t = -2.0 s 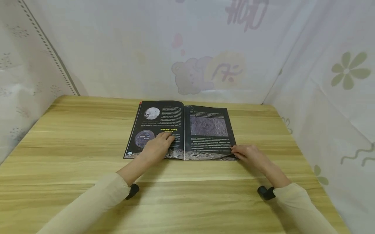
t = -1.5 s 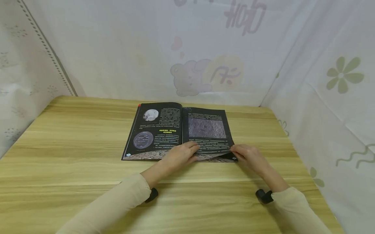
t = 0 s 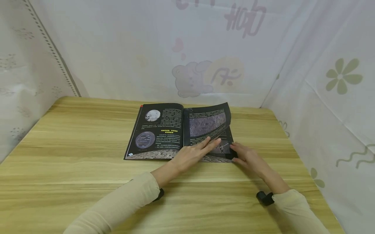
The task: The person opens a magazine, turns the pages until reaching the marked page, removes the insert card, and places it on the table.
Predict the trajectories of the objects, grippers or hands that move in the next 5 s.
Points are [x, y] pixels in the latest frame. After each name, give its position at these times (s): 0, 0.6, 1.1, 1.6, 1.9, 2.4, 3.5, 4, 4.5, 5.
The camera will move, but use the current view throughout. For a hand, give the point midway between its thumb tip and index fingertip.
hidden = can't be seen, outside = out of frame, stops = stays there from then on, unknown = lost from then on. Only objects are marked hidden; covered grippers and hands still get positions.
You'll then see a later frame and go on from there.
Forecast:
left hand: [205, 147] [199, 141] [192, 132] [187, 145] [187, 147] [173, 149] [177, 151] [180, 150] [192, 153] [209, 150]
right hand: [228, 153] [226, 158] [227, 158] [226, 158] [227, 158] [227, 158] [231, 157] [233, 151] [232, 146] [232, 145]

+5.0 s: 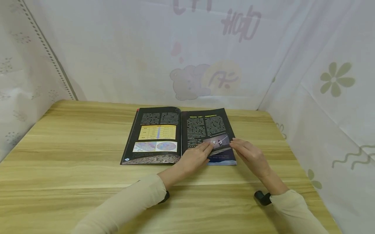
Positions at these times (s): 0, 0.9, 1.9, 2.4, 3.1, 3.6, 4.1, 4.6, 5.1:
left hand: [206, 153] [206, 148] [178, 142] [165, 139] [160, 151] [162, 154] stops
right hand: [229, 147] [229, 145] [221, 159] stops

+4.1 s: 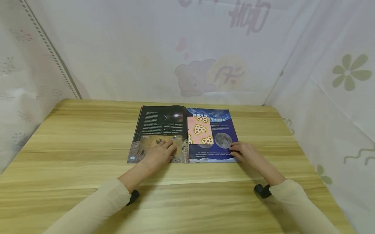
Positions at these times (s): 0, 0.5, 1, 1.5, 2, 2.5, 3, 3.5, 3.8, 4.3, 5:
pink card with heart pattern: [200, 131] [200, 131] [199, 130] [199, 130] [199, 129] [198, 129] [198, 129] [202, 129] [214, 129] [234, 130] [248, 133]
right hand: [226, 152] [208, 136] [205, 134] [205, 134] [205, 134] [205, 135] [206, 133] [208, 133] [220, 134] [240, 134] [254, 137]

